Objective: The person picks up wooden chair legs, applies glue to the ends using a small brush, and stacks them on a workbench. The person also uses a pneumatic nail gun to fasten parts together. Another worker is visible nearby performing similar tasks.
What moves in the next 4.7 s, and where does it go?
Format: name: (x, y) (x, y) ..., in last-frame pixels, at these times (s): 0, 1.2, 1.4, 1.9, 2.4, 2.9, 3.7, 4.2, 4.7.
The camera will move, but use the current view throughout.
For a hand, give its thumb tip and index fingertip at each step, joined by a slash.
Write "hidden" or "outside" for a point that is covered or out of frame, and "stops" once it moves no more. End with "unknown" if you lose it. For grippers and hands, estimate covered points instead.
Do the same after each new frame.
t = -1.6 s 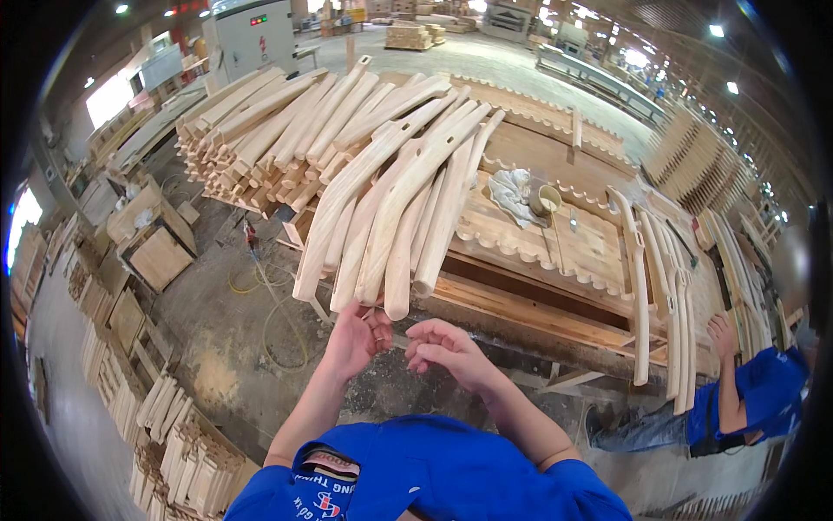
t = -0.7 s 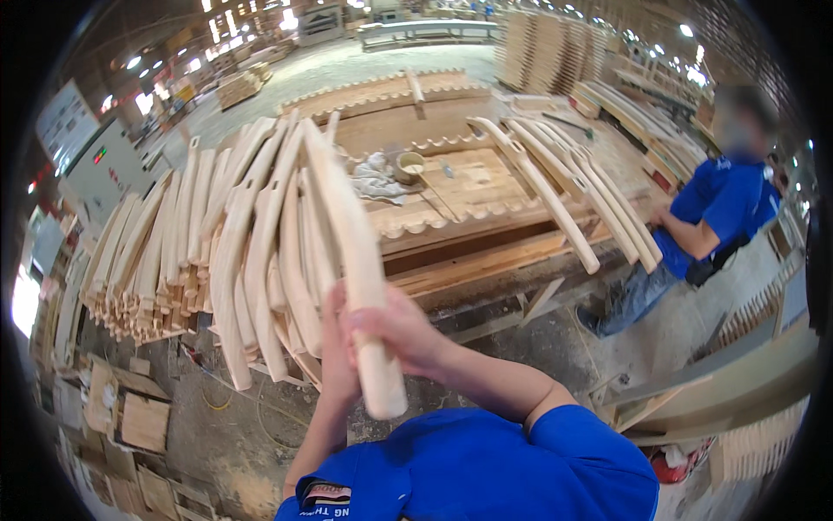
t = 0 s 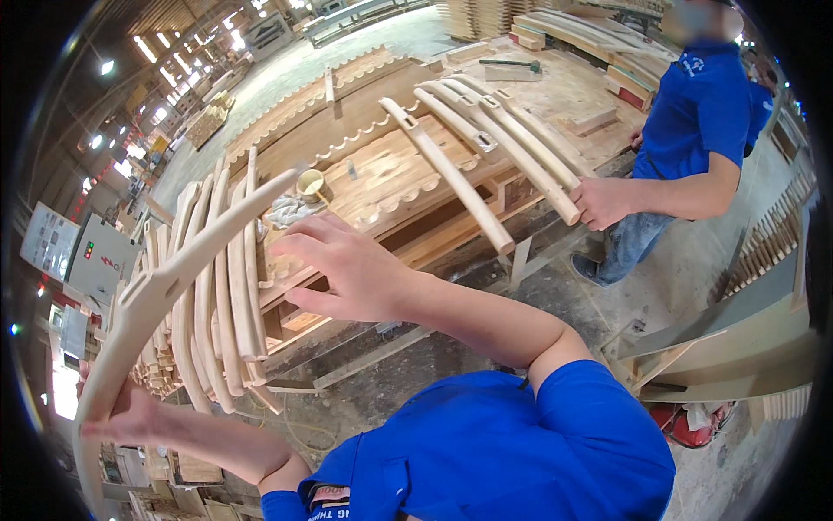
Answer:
long curved wooden chair leg: (150, 293) (490, 160) (494, 139) (531, 111) (502, 131) (440, 194) (415, 173) stops
long curved wooden chair leg: (449, 175) (449, 175) (449, 175) (458, 165) (465, 157) (446, 152) stops
left hand: (80, 432)/(76, 388) (456, 307)/(453, 292) (469, 273)/(457, 263) (505, 207)/(488, 204) (515, 204)/(501, 202) (438, 378)/(435, 382) (398, 437)/(393, 430) outside outside
right hand: (297, 299)/(280, 251) (536, 255)/(536, 246) (540, 249)/(538, 236) (580, 259)/(578, 238) (561, 268)/(556, 236) (471, 258)/(473, 224) (403, 312)/(393, 287) (206, 466)/(200, 439) (152, 343)/(158, 305)

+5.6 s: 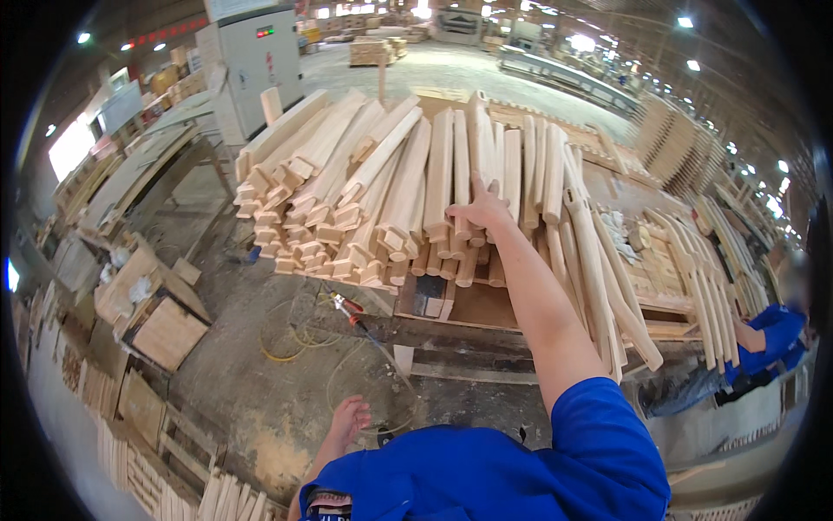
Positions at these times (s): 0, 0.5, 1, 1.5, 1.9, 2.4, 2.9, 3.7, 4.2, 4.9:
short mortised wooden piece: (482, 156) (488, 197) (508, 288) (703, 373) (730, 425) (751, 356) (748, 334) (738, 291) (726, 286) (731, 288)
short mortised wooden piece: hidden (503, 193) (530, 304) (714, 402) (714, 459) (732, 374) (724, 340) (725, 332) (734, 327) (737, 327)
short mortised wooden piece: (461, 169) (465, 231) (468, 301) (652, 405) (703, 429) (718, 356) (703, 338) (699, 318) (709, 308) (743, 280)
left hand: (361, 401)/(364, 395) (440, 276)/(465, 282) (455, 301)/(497, 289) (654, 417)/(673, 365) (709, 427)/(715, 432) (727, 347)/(732, 348) (712, 327)/(712, 325) (704, 329)/(699, 322) (713, 337)/(707, 327) (739, 325)/(736, 319)
right hand: (457, 216)/(480, 173) (459, 307)/(497, 250) (439, 409)/(480, 358) (637, 464)/(649, 438) (757, 396)/(765, 372) (784, 346)/(786, 332) (778, 319)/(780, 305) (738, 310)/(741, 312) (718, 300)/(722, 296) (739, 264)/(730, 259)

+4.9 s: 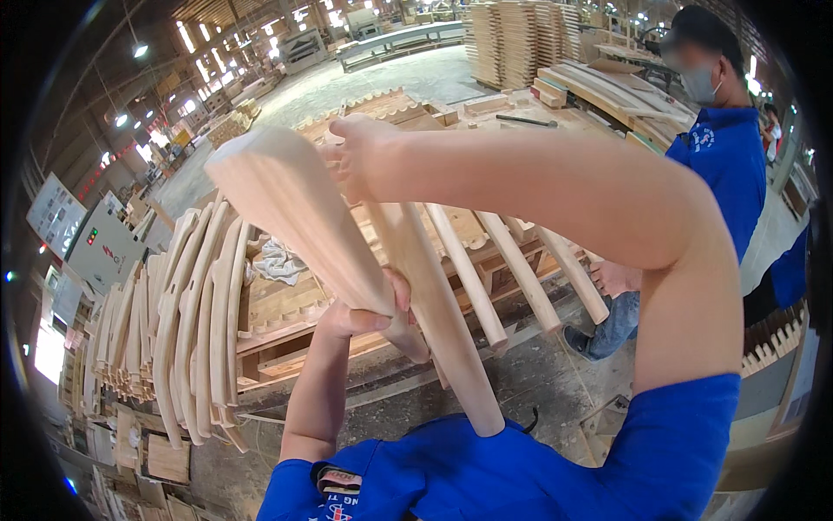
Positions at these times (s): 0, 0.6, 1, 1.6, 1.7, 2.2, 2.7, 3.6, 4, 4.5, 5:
short mortised wooden piece: (433, 306) (439, 220) (454, 167) (455, 203) stops
short mortised wooden piece: (325, 234) (261, 232) (306, 325) (330, 313) (333, 292) (381, 262) (413, 215) hidden hidden hidden (400, 230)
short mortised wooden piece: hidden hidden hidden hidden hidden hidden hidden (145, 323) (142, 319) (175, 299) (264, 257)
left hand: (384, 324)/(401, 301) (292, 266)/(293, 238) (284, 286)/(290, 282) (318, 285)/(309, 273) (337, 277)/(325, 252) (381, 270)/(408, 229) (233, 328)/(220, 294) (169, 355)/(159, 342) (163, 343)/(160, 340) (110, 333)/(107, 321) (145, 277)/(133, 253)
right hand: (386, 173)/(357, 188) (500, 143)/(489, 122) (464, 180)/(482, 174) (384, 310)/(381, 270) (398, 302)/(379, 245) (474, 314)/(442, 258) (426, 241)/(424, 213) (361, 351)/(358, 324) (383, 386)/(387, 362) (243, 321)/(224, 283) (325, 319)/(330, 283)

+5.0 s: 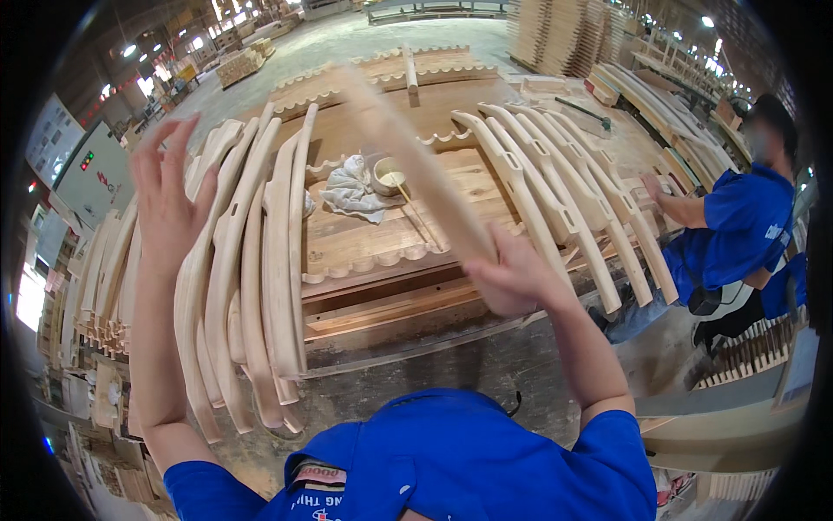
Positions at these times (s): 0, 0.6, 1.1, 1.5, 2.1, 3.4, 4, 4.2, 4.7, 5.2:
short mortised wooden piece: (423, 176) (481, 169) stops
bundle of tenoned wooden rails: hidden hidden hidden hidden (147, 251) (126, 443) (98, 393) (108, 404) (139, 457) (153, 489)
left hand: (205, 173)/(204, 124) (209, 297)/(211, 267) (192, 425)/(177, 407) outside/(203, 520) outside (121, 447)/(127, 438) (88, 406)/(86, 380) (103, 420)/(103, 394) (148, 476)/(148, 451) outside/(186, 478)
right hand: (473, 265)/(473, 225) (499, 203)/(496, 177) (437, 214)/(428, 194) (166, 334)/(160, 298) (142, 270)/(155, 245) (117, 251)/(136, 235) (108, 361)/(92, 319) (120, 412)/(102, 384) (151, 476)/(139, 443) outside/(166, 480)

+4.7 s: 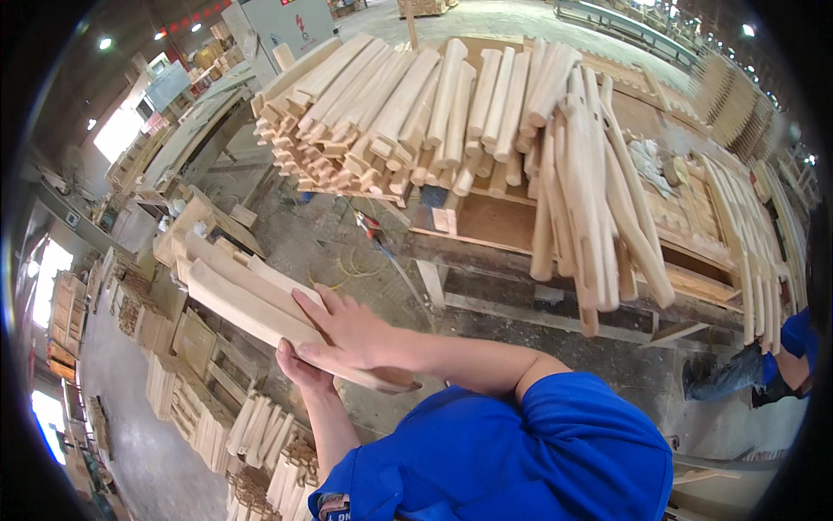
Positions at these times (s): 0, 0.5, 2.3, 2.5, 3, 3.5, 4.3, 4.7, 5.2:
bundle of tenoned wooden rails: (280, 313) (419, 379) (689, 138) (683, 134) (673, 133) (643, 145) (617, 140) stops
small glue brush: (700, 215) (700, 215) (700, 215) (701, 211) (701, 202) (702, 176) (695, 187) stops
left hand: (278, 346)/(287, 309) (439, 446)/(434, 367) (696, 173)/(670, 128) (696, 174)/(666, 130) (697, 162)/(655, 127) (663, 125)/(605, 128) (632, 116)/(574, 140) (636, 116)/(578, 129) (634, 118)/(575, 139)
right hand: (303, 349)/(301, 291) (496, 469)/(512, 359) (711, 137)/(684, 133) (702, 154)/(677, 146) (683, 195)/(679, 190) (704, 187)/(701, 187) (691, 197)/(690, 198) (688, 187)/(686, 189) (688, 195)/(685, 195)

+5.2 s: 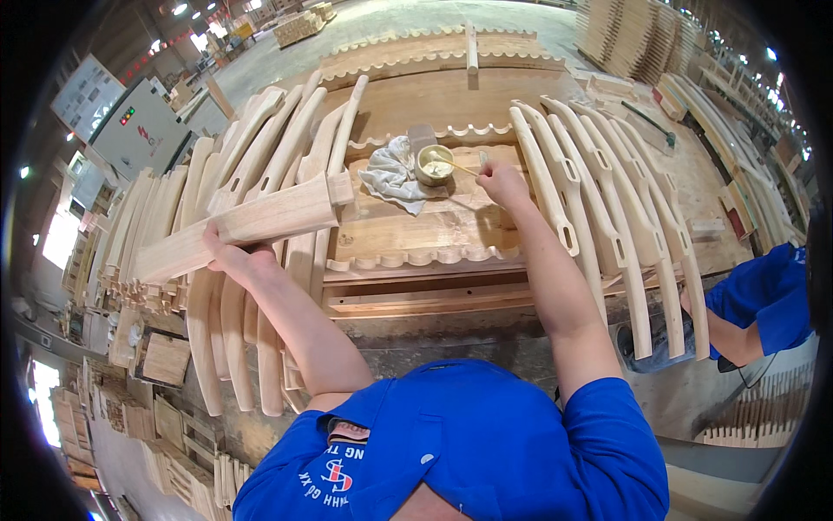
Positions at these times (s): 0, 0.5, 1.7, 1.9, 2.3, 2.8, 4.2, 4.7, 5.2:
bundle of tenoned wooden rails: (241, 225) (238, 219) (244, 425) (242, 445) (238, 460) (238, 457) (256, 455) (256, 462) outside
small glue brush: (462, 169) (451, 158) (435, 490) (411, 497) (377, 490) (393, 487) (420, 480) (424, 493) outside
left hand: (211, 217)/(211, 249) (220, 201)/(208, 250) (203, 446)/(203, 454) (203, 461)/(204, 470) (202, 475)/(203, 485) (205, 473)/(211, 479) (212, 482)/(219, 464) (217, 492)/(219, 470) outside
right hand: (481, 178)/(482, 177) (473, 167)/(473, 172) (465, 351)/(466, 344) (443, 368)/(443, 361) (409, 378)/(406, 372) (419, 402)/(421, 392) (424, 411)/(431, 403) (432, 427)/(437, 419) (495, 464)/(494, 455)

